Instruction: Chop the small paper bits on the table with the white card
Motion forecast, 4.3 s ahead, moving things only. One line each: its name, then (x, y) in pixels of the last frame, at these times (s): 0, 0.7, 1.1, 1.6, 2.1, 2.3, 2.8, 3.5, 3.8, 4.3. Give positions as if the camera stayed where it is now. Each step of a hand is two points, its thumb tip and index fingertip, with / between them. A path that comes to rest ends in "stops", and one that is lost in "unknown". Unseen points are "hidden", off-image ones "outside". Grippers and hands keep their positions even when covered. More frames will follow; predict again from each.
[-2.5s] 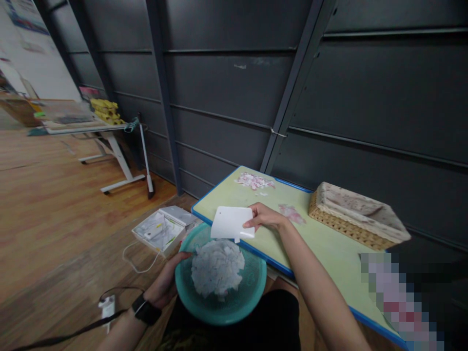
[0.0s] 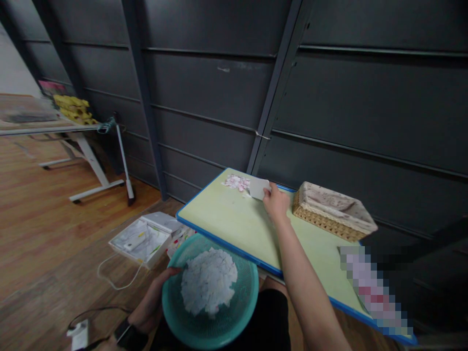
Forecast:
white card: (259, 188) (256, 192) (257, 192) (251, 192) (251, 195) (255, 195) (251, 196) (253, 193) (244, 195) (244, 201)
small clump of white paper bits: hidden hidden (243, 206) (242, 206) (238, 211) (239, 211) (233, 210) (233, 209) (234, 211) (230, 218)
right hand: (267, 190)/(270, 184) (268, 189)/(270, 182) (268, 189)/(270, 183) (262, 191)/(263, 185) (264, 191)/(263, 186) (263, 190)/(264, 186) (261, 191)/(260, 186) (262, 190)/(262, 184) (254, 191)/(253, 186) (254, 193)/(253, 189)

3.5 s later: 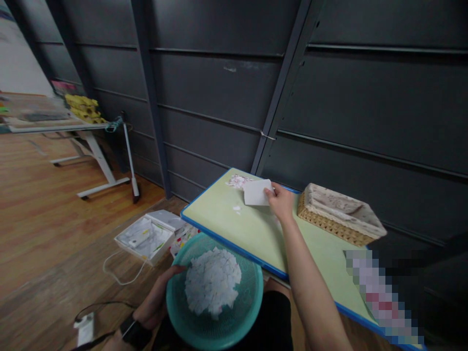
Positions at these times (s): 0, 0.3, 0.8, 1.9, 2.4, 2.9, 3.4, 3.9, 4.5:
white card: (257, 193) (248, 195) (248, 201) (260, 199) (253, 216) (254, 215) (256, 214) (247, 226) (262, 225)
small clump of white paper bits: (237, 209) (238, 211) (234, 218) (232, 228) (232, 228) (232, 228) (232, 228) (231, 230) hidden
left hand: (188, 271)/(191, 271) (189, 270)/(193, 267) (190, 268)/(196, 266) (191, 266)/(196, 265) (192, 268)/(199, 265) (191, 268)/(200, 264) (190, 267)/(198, 269) (191, 270)/(190, 274) (194, 271)/(196, 278)
right hand: (267, 190)/(267, 184) (259, 192)/(258, 186) (259, 194)/(258, 189) (271, 198)/(271, 193) (263, 219)/(264, 215) (266, 220)/(265, 216) (270, 219)/(268, 215) (264, 230)/(263, 228) (275, 232)/(276, 228)

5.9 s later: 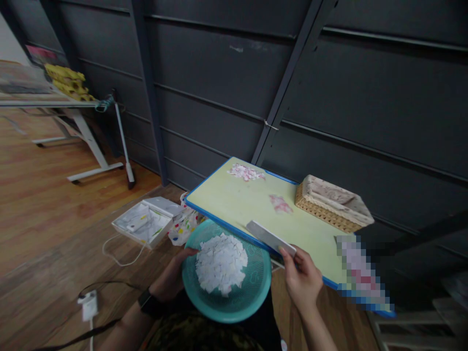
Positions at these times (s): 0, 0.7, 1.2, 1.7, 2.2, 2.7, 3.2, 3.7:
white card: (269, 238) (253, 234) (241, 214) (260, 235) (220, 200) (260, 194) (237, 189) (285, 215)
left hand: (200, 253)/(205, 252) (200, 252)/(204, 253) (199, 251)/(201, 251) (200, 251)/(207, 247) (201, 257)/(205, 250) (202, 264)/(207, 261) stops
right hand: (285, 252)/(286, 248) (266, 250)/(262, 247) (252, 228)/(251, 230) (273, 250)/(277, 256) (228, 221)/(221, 207) (265, 214)/(259, 199) (238, 203)/(235, 193) (294, 225)/(291, 229)

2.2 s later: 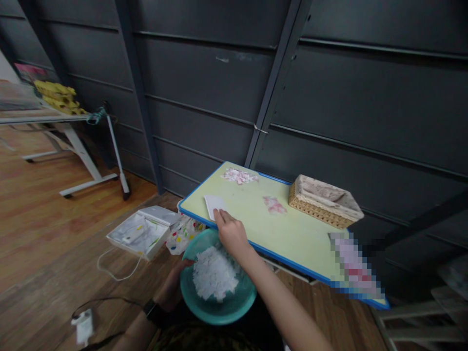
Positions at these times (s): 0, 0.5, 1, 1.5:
white card: (214, 206) (254, 197) (231, 193) (279, 215)
left hand: (198, 264)/(202, 257) (200, 272)/(206, 268) (198, 271)/(202, 266) (199, 273)/(202, 265)
right hand: (223, 226)/(215, 213) (260, 216)/(254, 202) (233, 207)/(229, 197) (288, 225)/(286, 229)

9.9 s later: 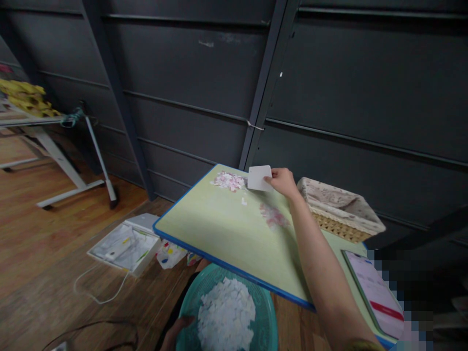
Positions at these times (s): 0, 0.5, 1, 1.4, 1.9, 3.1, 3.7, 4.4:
white card: (260, 177) (258, 179) (258, 182) (257, 182) (260, 183) (254, 190) (240, 199) (245, 206)
teal plastic basket of paper bits: hidden (228, 315) (228, 315) (228, 315) (227, 316) (226, 314) (212, 307) (211, 307)
small clump of white paper bits: (244, 202) (244, 202) (244, 202) (244, 202) (244, 202) (241, 210) (238, 210) (237, 214)
right hand: (267, 179)/(264, 176) (267, 180)/(264, 178) (266, 182)/(263, 181) (265, 182)/(261, 180) (268, 182)/(264, 180) (263, 189)/(257, 188) (246, 192)/(249, 197) (256, 214)/(259, 218)

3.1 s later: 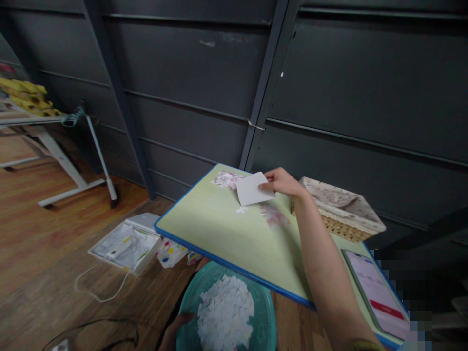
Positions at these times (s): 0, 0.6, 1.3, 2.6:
white card: (254, 189) (241, 198) (246, 205) (220, 241)
teal plastic basket of paper bits: (227, 312) (213, 305) (211, 305) (204, 303)
small clump of white paper bits: (241, 210) (239, 209) (237, 213) (210, 259)
left hand: (191, 311)/(202, 312) (181, 294)/(189, 291) (181, 294)/(187, 280) (168, 289)/(182, 280)
right hand: (264, 189)/(257, 187) (247, 192)/(250, 197) (256, 214)/(260, 217) (235, 249)/(238, 247)

